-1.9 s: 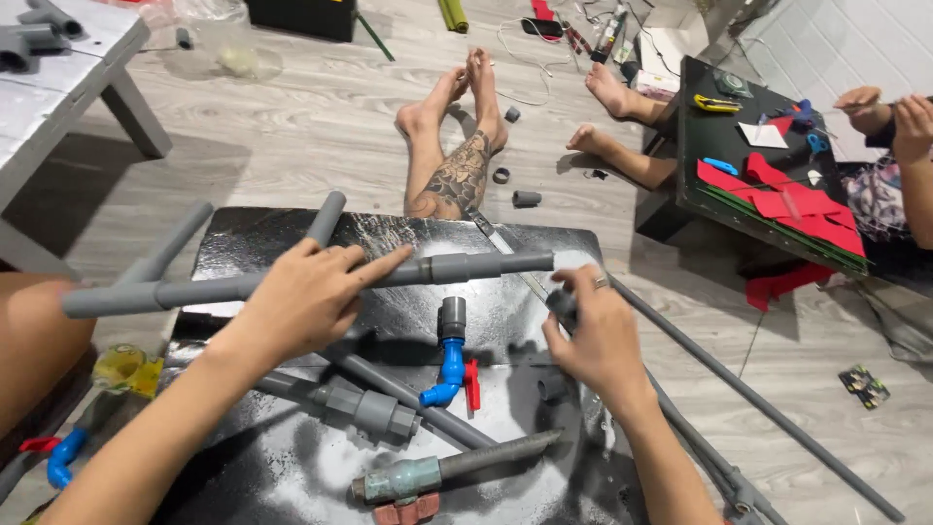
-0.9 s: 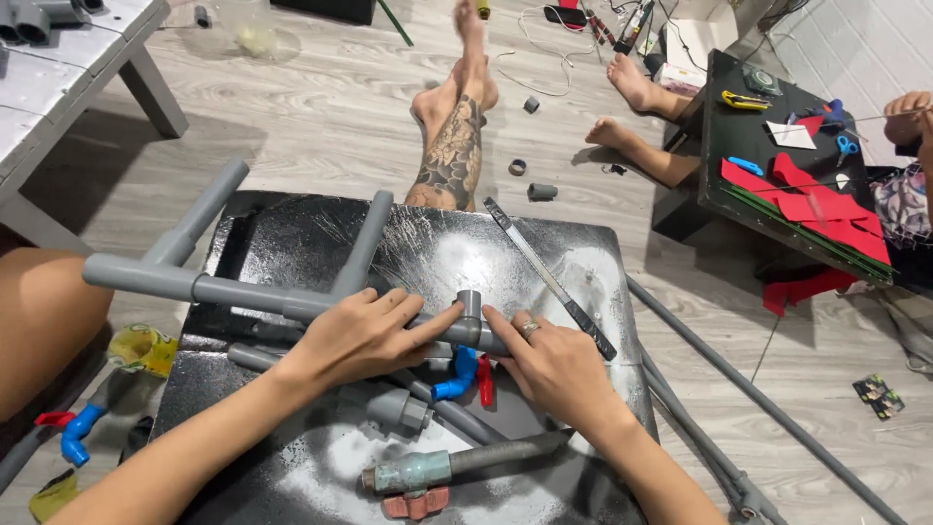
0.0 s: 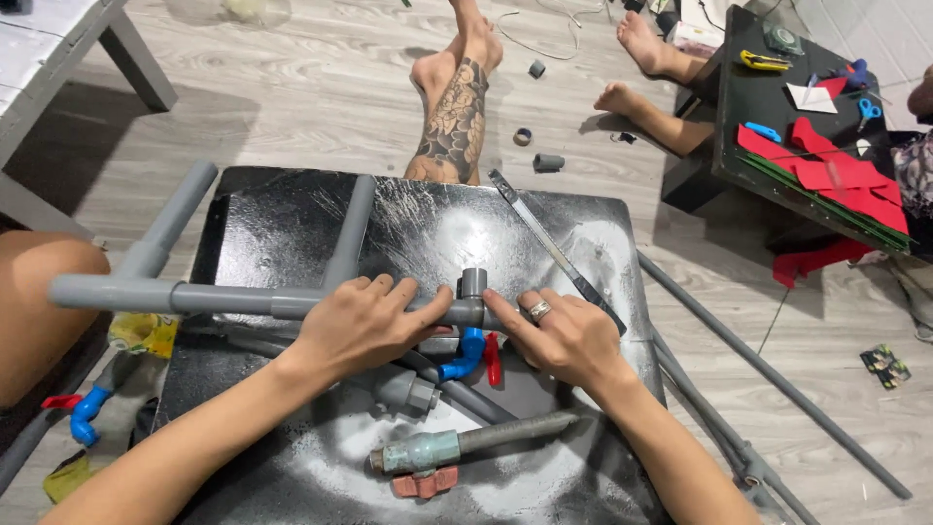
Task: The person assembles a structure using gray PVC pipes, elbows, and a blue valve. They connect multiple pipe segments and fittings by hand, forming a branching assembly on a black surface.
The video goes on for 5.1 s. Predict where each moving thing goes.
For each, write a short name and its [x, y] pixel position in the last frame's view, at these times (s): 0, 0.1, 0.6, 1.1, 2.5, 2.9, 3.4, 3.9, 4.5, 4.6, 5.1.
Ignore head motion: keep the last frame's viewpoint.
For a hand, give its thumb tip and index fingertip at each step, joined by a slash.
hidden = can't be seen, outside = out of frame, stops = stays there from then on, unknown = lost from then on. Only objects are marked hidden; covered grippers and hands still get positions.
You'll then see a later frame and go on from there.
branched gray PVC pipe assembly: [270, 303] [287, 306] [294, 316] [296, 325] [319, 332] stops
gray PVC elbow fitting: hidden hidden hidden hidden [463, 316] [448, 317] [442, 330] [444, 340] [437, 321] [435, 322] [446, 312]
short gray PVC pipe with coupler: [496, 315] [498, 314] [537, 327] [552, 332] [504, 347] [517, 314] [511, 332] [514, 343] [516, 328] [516, 328] [528, 311]
left hand: [433, 318]/[439, 287] [435, 318]/[444, 288] [454, 334]/[468, 302] [465, 342]/[450, 314] [471, 339]/[476, 301] [462, 339]/[460, 304] [470, 357]/[468, 318] [469, 360]/[473, 331] [461, 350]/[462, 306] [459, 349]/[467, 309] [448, 344]/[447, 278]
right hand: [509, 322]/[489, 293] [514, 313]/[491, 292] [500, 350]/[507, 306] [515, 321]/[517, 319] [475, 361]/[497, 297] [520, 340]/[506, 299] [500, 349]/[492, 310] [496, 358]/[490, 313] [505, 345]/[504, 310] [505, 346]/[501, 313] [522, 331]/[518, 295]

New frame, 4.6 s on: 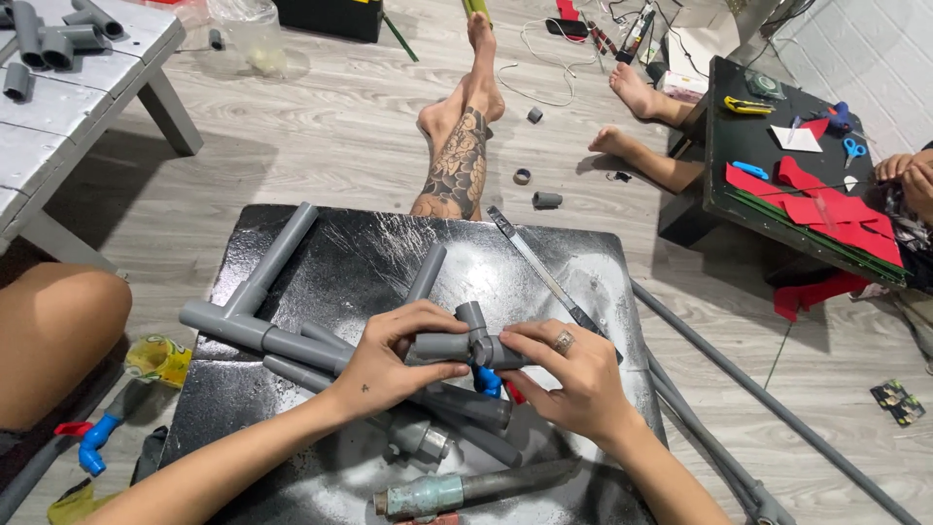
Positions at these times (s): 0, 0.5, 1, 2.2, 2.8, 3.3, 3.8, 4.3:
gray PVC elbow fitting: [437, 347] [448, 338] [442, 321] [423, 320] [417, 325] [432, 331] [424, 319] [416, 309]
short gray PVC pipe with coupler: [513, 351] [523, 335] [517, 331] [497, 338] [500, 333] [508, 341] [519, 307] [504, 318]
left hand: [460, 373]/[468, 335] [450, 369]/[449, 305] [441, 346]/[450, 284] [453, 345]/[434, 270] [454, 346]/[438, 298] [457, 354]/[448, 309] [452, 338]/[432, 286] [438, 330]/[420, 277]
right hand: [505, 370]/[501, 338] [521, 356]/[516, 321] [524, 353]/[525, 303] [536, 359]/[543, 336] [519, 356]/[524, 340] [506, 353]/[498, 327] [519, 330]/[524, 305] [576, 318]/[577, 296]

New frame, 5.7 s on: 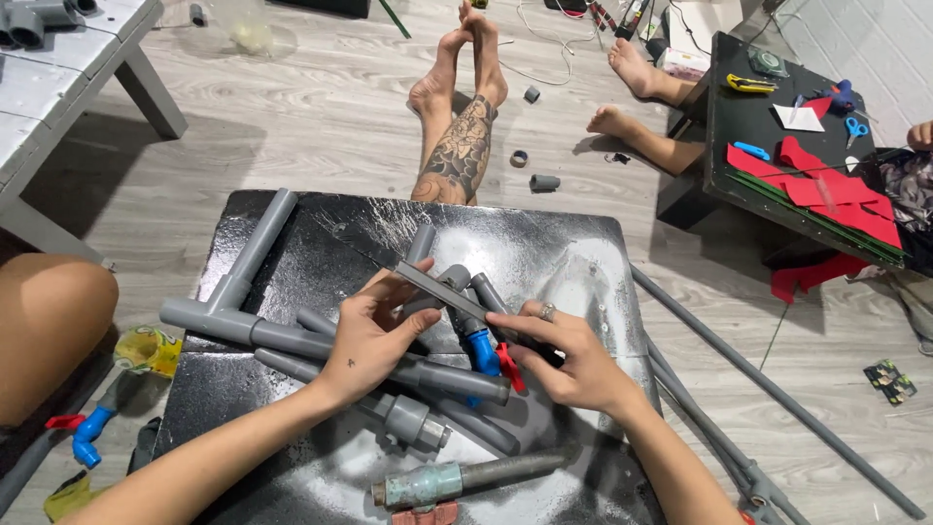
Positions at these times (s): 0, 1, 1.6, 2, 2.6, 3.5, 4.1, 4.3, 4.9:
gray PVC elbow fitting: [442, 286] [429, 287] [433, 295] [428, 295] [431, 301] [422, 303] [414, 314] [420, 312] [423, 320]
flat metal file with black taped ends: [442, 293] [493, 242] [438, 309] [440, 306] [435, 315] [430, 320] [414, 334] [421, 333] [435, 345]
left hand: [442, 313]/[433, 265] [438, 315]/[427, 252] [456, 339]/[443, 268] [450, 343]/[429, 273] [446, 340]/[438, 311] [448, 332]/[428, 289] [435, 372]/[437, 352] [449, 356]/[457, 334] [457, 365]/[449, 350]
right hand: [511, 345]/[487, 319] [544, 304]/[526, 282] [517, 340]/[494, 325] [521, 343]/[495, 320] [515, 346]/[484, 327] [499, 358]/[468, 335] [497, 382]/[465, 352] [505, 364]/[475, 348] [511, 363]/[480, 351]

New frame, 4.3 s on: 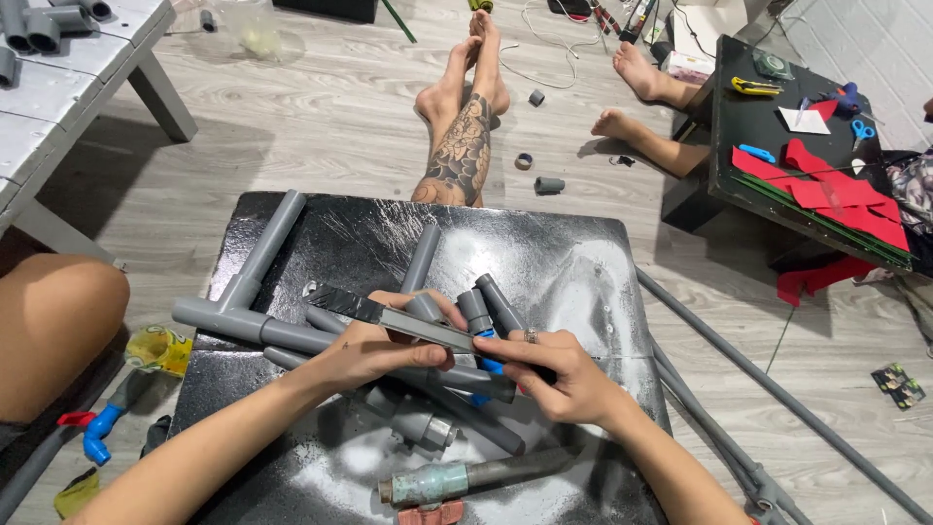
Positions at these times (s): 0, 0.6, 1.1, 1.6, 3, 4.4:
flat metal file with black taped ends: [424, 330] [431, 341] [435, 341] [433, 346] [439, 351] [439, 342]

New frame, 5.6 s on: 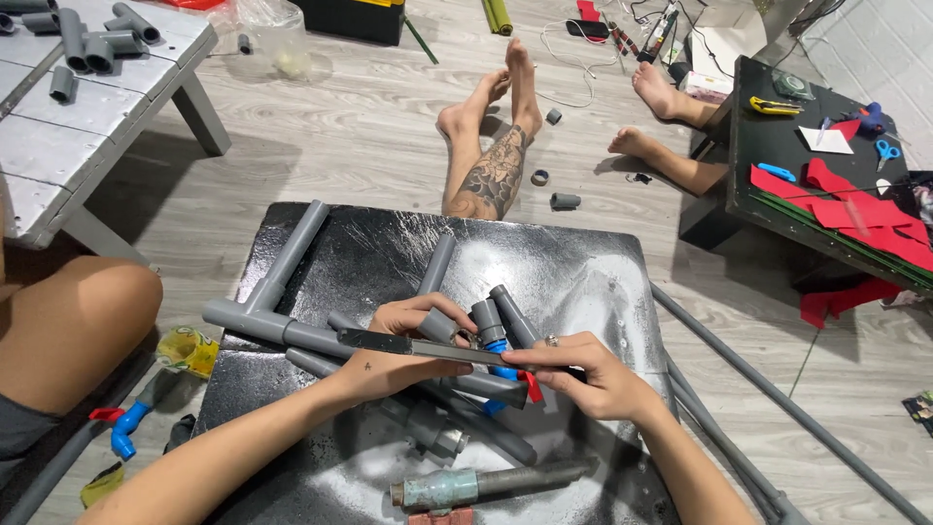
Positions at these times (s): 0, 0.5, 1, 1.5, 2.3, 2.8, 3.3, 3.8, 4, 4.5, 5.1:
gray PVC elbow fitting: [440, 327] [436, 322] [436, 307] [436, 286] [448, 298] [447, 297] [447, 301] [462, 312] [482, 325] [542, 316] [580, 305]
flat metal file with black taped ends: [458, 353] [458, 351] [480, 327] [461, 323] [450, 337] [454, 306] [465, 281] [525, 270] [516, 277] stops
left hand: [471, 367]/[467, 348] [468, 359]/[461, 343] [471, 353]/[466, 326] [419, 288]/[431, 262] [443, 306]/[462, 272] [440, 304]/[458, 270] [449, 302]/[452, 262] [465, 340]/[465, 263] [472, 357]/[475, 294] [483, 392]/[504, 325] [487, 387]/[508, 368]
right hand: [538, 371]/[504, 359] [542, 370]/[507, 356] [557, 359]/[530, 340] [537, 358]/[511, 337] [529, 381]/[498, 354] [530, 352]/[504, 324] [537, 338]/[518, 303] [562, 313]/[565, 292] [529, 320]/[529, 283] [551, 321]/[558, 303] [571, 313]/[586, 277]

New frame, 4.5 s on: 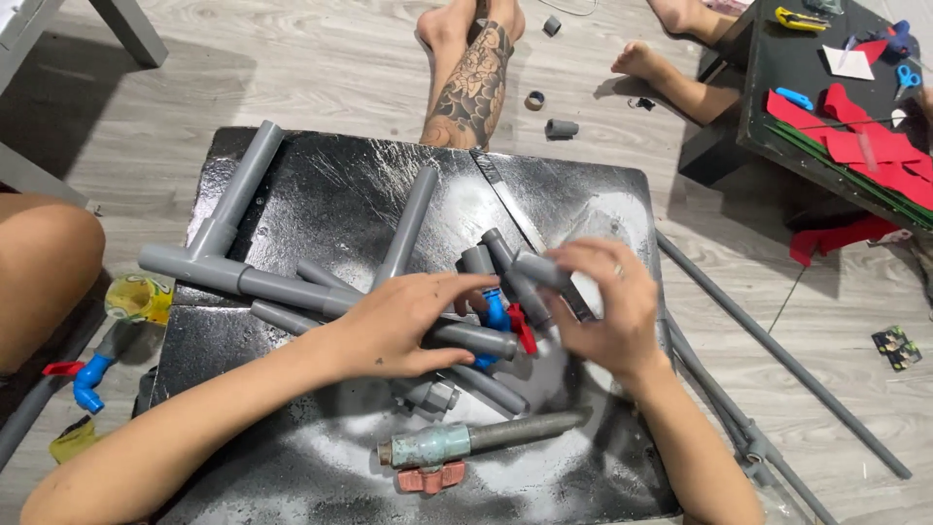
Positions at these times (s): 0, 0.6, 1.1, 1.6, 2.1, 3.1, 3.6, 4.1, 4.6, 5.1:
branched gray PVC pipe assembly: [312, 298] [313, 299] [312, 300] [309, 298] [307, 298] [302, 300] [304, 303] [325, 283] [370, 243] [415, 253]
gray PVC elbow fitting: [539, 273] [574, 262] [581, 272] [592, 276] [592, 276] [592, 276] [592, 276] [592, 276] [592, 276] hidden
small gray PVC coupling: [576, 348] [576, 348] [576, 348] [494, 336] [501, 336] [569, 353] stops
left hand: [470, 352]/[494, 282] [474, 347]/[497, 327] [474, 345]/[497, 326] [471, 339]/[484, 316] [476, 343]/[474, 322] [473, 342]/[475, 322] [473, 342]/[471, 322] [427, 271]/[442, 260] [377, 217]/[379, 210] [373, 195]/[344, 211]
right hand: [544, 278]/[554, 259] [562, 269]/[579, 231] [575, 258]/[596, 224] [505, 340]/[495, 324] [515, 323]/[524, 329] [540, 272]/[536, 277] [485, 340]/[481, 306] [501, 326]/[496, 293] [513, 315]/[525, 291] [581, 253]/[589, 274]

